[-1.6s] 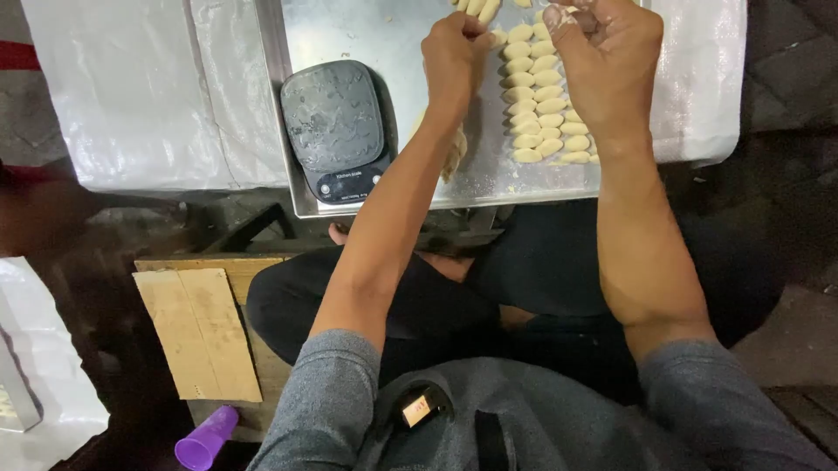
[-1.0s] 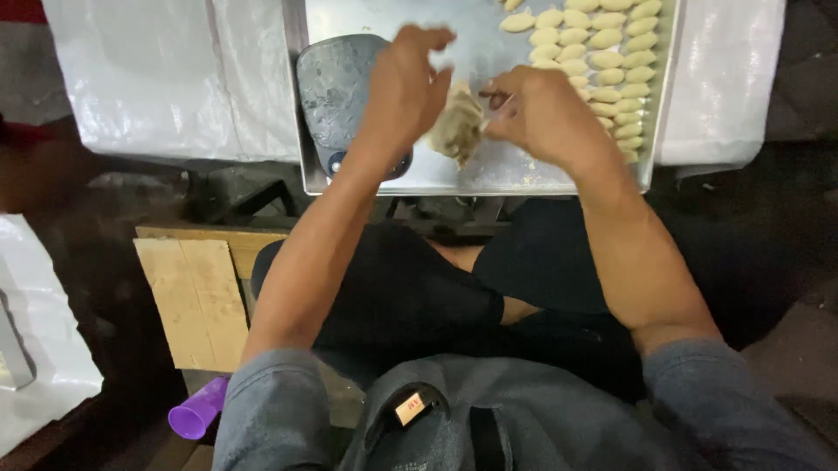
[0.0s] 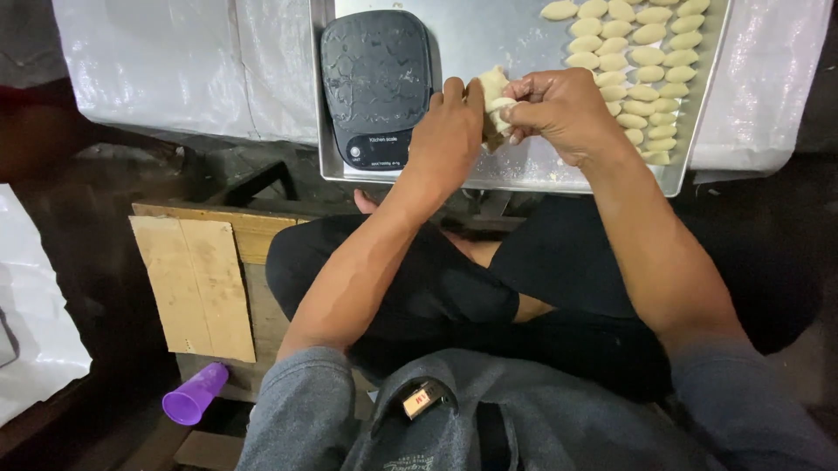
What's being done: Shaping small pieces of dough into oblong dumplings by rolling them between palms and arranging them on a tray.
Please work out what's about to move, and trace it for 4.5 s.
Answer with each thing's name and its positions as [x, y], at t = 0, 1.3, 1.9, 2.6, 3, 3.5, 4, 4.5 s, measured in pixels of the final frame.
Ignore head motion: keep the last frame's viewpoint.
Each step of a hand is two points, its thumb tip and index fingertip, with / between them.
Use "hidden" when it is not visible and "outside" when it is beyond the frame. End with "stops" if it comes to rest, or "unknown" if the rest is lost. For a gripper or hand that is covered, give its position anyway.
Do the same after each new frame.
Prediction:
small dough piece: [500, 110] [396, 58] [505, 71] [525, 56] [525, 55] [537, 49] [528, 52] [531, 66]
left hand: [473, 123]/[472, 93] [395, 55]/[372, 30] [496, 86]/[499, 66] [517, 68]/[516, 45] [508, 58]/[513, 43] [523, 55]/[529, 49] [508, 52]/[519, 46] [526, 65]/[537, 48]
right hand: [507, 115]/[504, 101] [566, 48]/[552, 36] [520, 78]/[519, 62] [529, 75]/[534, 52] [532, 82]/[545, 26] [545, 66]/[553, 51] [542, 69]/[550, 51] [565, 61]/[563, 20]

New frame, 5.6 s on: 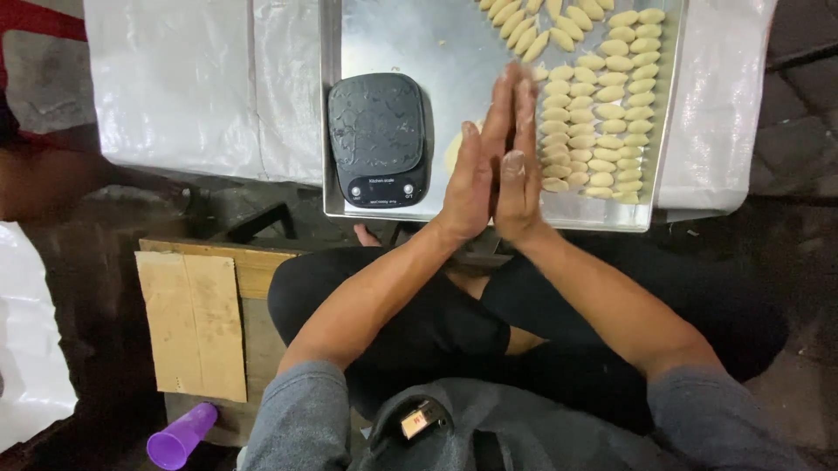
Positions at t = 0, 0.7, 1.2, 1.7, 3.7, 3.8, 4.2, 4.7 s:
small dough piece: hidden [588, 127] [599, 134] [606, 130] hidden hidden hidden hidden
left hand: [492, 125]/[532, 90] [236, 174]/[217, 155] [343, 367]/[312, 356] [354, 365]/[327, 352] [410, 218]/[436, 225] [430, 202]/[462, 209] [494, 171]/[529, 170] [507, 165]/[523, 163]
right hand: [513, 154]/[524, 97] [594, 97]/[593, 69] [603, 112]/[598, 84] [610, 107]/[607, 82] unknown

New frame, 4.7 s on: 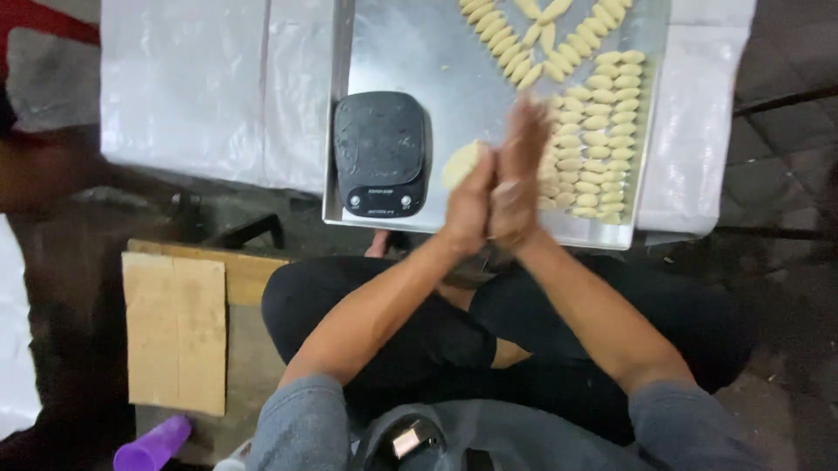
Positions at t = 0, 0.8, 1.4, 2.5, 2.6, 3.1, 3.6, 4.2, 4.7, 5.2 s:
small dough piece: hidden hidden hidden [461, 153] [461, 153] [529, 117] [510, 105] stops
left hand: [494, 160]/[509, 161] [476, 173]/[480, 152] [481, 170]/[495, 136] [417, 126]/[453, 87] [417, 128]/[449, 87] [418, 130]/[442, 95] [430, 132]/[458, 103] [431, 135]/[454, 103] [452, 193]/[453, 139] [455, 198]/[454, 154]
right hand: [503, 190]/[516, 107] [493, 191]/[498, 117] [532, 159]/[522, 99] [463, 164]/[465, 149] [463, 167]/[470, 156] [527, 121]/[531, 110] [521, 123]/[513, 107] [519, 130]/[511, 113] [478, 198]/[486, 160] [470, 186]/[479, 174]

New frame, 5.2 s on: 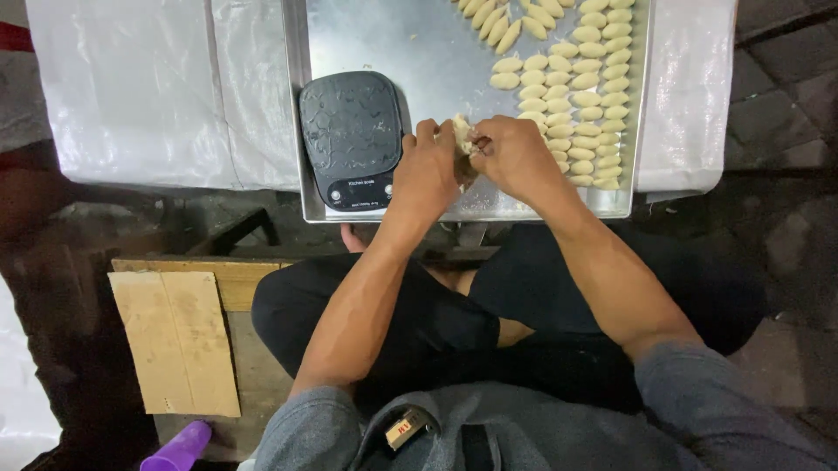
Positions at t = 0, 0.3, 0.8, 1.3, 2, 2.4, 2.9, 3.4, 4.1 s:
small dough piece: hidden hidden [469, 153] [468, 112] [374, 110] [410, 110] [463, 120] [468, 119] hidden
left hand: [452, 175]/[447, 126] [448, 168]/[449, 126] [446, 171]/[448, 129] [476, 146]/[446, 100] [366, 120]/[358, 95] [409, 120]/[403, 108] [456, 132]/[447, 92] [450, 117]/[463, 113] [498, 155]/[516, 129]
right hand: [466, 162]/[476, 146] [457, 164]/[467, 142] [478, 167]/[473, 151] [498, 123]/[484, 102] [499, 117]/[483, 99] [473, 137]/[461, 120] [465, 135]/[467, 111] [476, 128]/[477, 104] [508, 123]/[495, 66]

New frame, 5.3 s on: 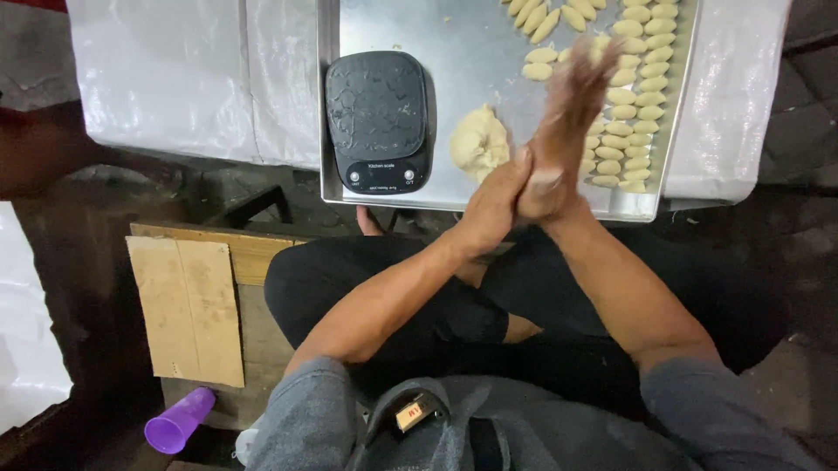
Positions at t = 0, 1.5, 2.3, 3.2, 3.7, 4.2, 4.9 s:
small dough piece: hidden hidden hidden hidden hidden [481, 144] [537, 73]
left hand: [503, 150]/[529, 155] [499, 87]/[541, 73] [488, 138]/[509, 116] [512, 142]/[533, 92] [523, 147]/[538, 94] [431, 105]/[491, 61] [403, 100]/[430, 45]
right hand: [522, 153]/[554, 81] [487, 210]/[485, 124] [525, 180]/[521, 89] [572, 127]/[565, 43] [583, 109]/[579, 42] [524, 108]/[515, 77] [544, 94]/[551, 76]

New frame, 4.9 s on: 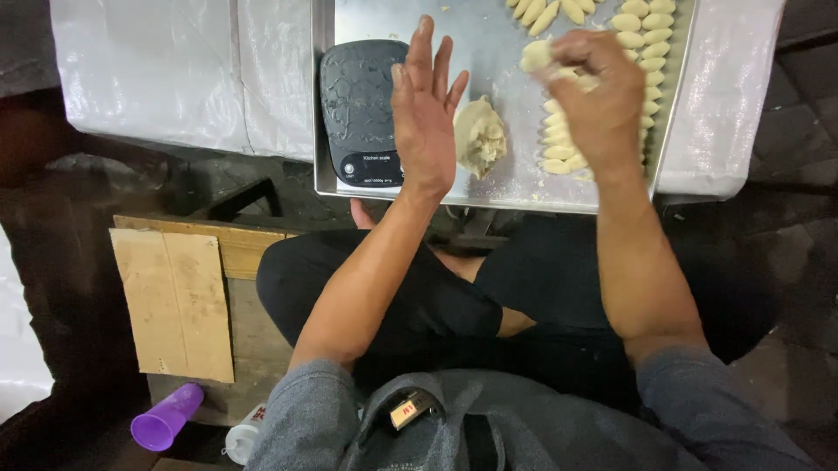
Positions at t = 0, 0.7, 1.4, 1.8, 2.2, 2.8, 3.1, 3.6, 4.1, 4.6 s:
small dough piece: [536, 56] [530, 80] [533, 78] [533, 78] [533, 78] [533, 78] [533, 78] [533, 78] [533, 78] hidden
small dough piece: hidden hidden hidden hidden [488, 125] [490, 87] [459, 88] [394, 86] [468, 96] [490, 90]
left hand: [399, 83]/[427, 26] [432, 82]/[443, 32] [456, 106]/[457, 69] [447, 145]/[457, 95] [461, 147]/[462, 116] [473, 136]/[469, 77] [461, 100]/[460, 69] [396, 94]/[390, 76] [456, 104]/[450, 92] [472, 93]/[475, 87]
right hand: [540, 80]/[549, 61] [544, 89]/[541, 70] [504, 138]/[503, 105] [484, 154]/[482, 122] [489, 139]/[487, 123] [512, 103]/[504, 74] [526, 86]/[509, 60] [467, 172]/[464, 124] [472, 127]/[477, 90] [494, 114]/[497, 80]

